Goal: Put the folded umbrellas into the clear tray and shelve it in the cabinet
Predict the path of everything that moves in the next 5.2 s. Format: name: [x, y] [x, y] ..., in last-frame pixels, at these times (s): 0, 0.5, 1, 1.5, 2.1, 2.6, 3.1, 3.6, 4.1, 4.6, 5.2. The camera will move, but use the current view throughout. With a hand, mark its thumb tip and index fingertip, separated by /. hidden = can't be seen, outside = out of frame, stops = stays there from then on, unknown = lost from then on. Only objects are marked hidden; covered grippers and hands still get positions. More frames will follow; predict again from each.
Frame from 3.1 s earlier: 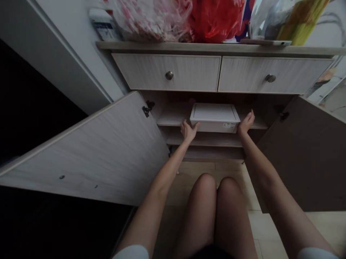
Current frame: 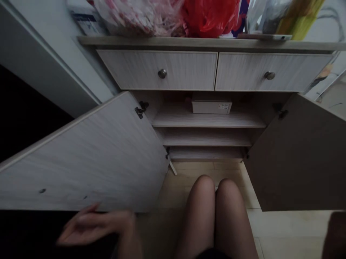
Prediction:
light wood cabinet door: [97, 158] [103, 159] [150, 150] [172, 137] [176, 132] [176, 128] [175, 127] [175, 129] [175, 129] [175, 127] [173, 137]
light wood cabinet door: [301, 157] [294, 156] [287, 156] [264, 141] [252, 133] [250, 130] [249, 129] [251, 131] [251, 131] [248, 128] [254, 138]
left hand: [88, 211]/[90, 202] [40, 218]/[56, 214] [139, 183]/[134, 180] [192, 148]/[191, 146] [206, 129]/[206, 128] [207, 122]/[207, 121] [208, 119]/[208, 119] [206, 125]/[203, 115] [192, 131]/[193, 121] [209, 115]/[206, 112] [194, 144]/[194, 143]

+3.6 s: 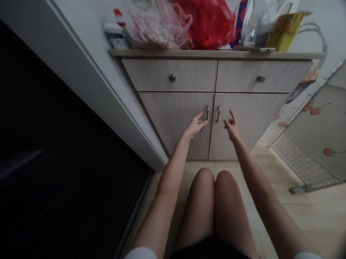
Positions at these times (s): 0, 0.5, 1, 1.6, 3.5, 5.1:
light wood cabinet door: [181, 124] [181, 124] [180, 124] [179, 131] [122, 147] [112, 148]
light wood cabinet door: [245, 125] [245, 125] [245, 125] [249, 132] [296, 149] [282, 140]
left hand: [207, 121]/[204, 113] [195, 125]/[196, 117] [210, 114]/[207, 111] [197, 136]/[197, 136] [113, 186]/[88, 179] [191, 104]/[193, 105]
right hand: [224, 119]/[229, 110] [233, 129]/[231, 114] [214, 114]/[217, 111] [231, 132]/[229, 132] [340, 181]/[344, 167] [227, 107]/[225, 108]

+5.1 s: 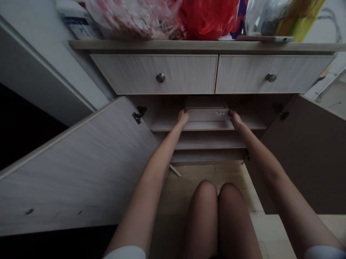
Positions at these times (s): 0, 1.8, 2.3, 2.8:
white plastic drawer case: [207, 111] [180, 115] stops
clear plastic tray: hidden [210, 119] [223, 118] [225, 118]
black folded umbrellas: hidden [209, 111] [222, 112] [223, 112]
left hand: [187, 107]/[190, 108] [177, 119]/[175, 113] stops
right hand: [229, 110]/[227, 111] [215, 108]/[211, 114] [241, 110]/[238, 113] [244, 109]/[241, 114]

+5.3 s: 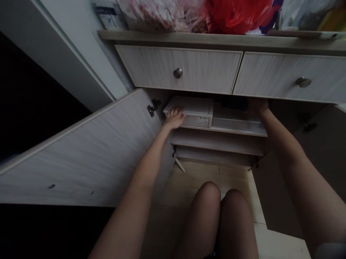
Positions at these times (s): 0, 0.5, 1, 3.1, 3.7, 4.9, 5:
light wood cabinet door: [104, 153] [104, 153] [104, 153] [145, 155] [180, 140] [187, 132] [187, 131]
light wood cabinet door: [316, 155] [316, 155] [316, 155] [343, 196] [307, 176] [273, 146] [273, 145]
white plastic drawer case: [190, 112] [189, 112] [190, 113] [190, 121] [190, 121] hidden hidden
black folded umbrellas: hidden [269, 125] [266, 120] [285, 134] hidden hidden hidden
left hand: [184, 114]/[183, 109] [184, 114]/[183, 109] [185, 114]/[183, 110] [113, 199]/[113, 188] [198, 160]/[197, 156] [220, 128]/[219, 127] [220, 128]/[219, 127]

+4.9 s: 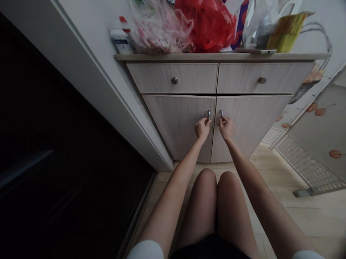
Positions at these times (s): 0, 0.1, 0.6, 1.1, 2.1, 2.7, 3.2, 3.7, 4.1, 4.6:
left hand: [210, 121]/[209, 121] [210, 121]/[209, 120] [210, 118]/[210, 118] [210, 117]/[210, 117] [210, 117]/[210, 117] [209, 126]/[210, 127] [196, 117]/[202, 133] unknown

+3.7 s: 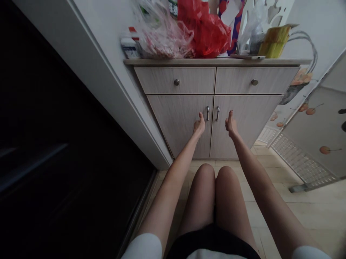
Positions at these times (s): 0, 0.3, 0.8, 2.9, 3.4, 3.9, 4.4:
light wood cabinet door: [183, 125] [183, 125] [183, 130] [130, 140] stops
light wood cabinet door: [244, 125] [243, 126] [245, 130] [290, 143] stops
clear plastic tray: hidden hidden hidden [220, 111] [222, 112] [223, 112] [228, 117]

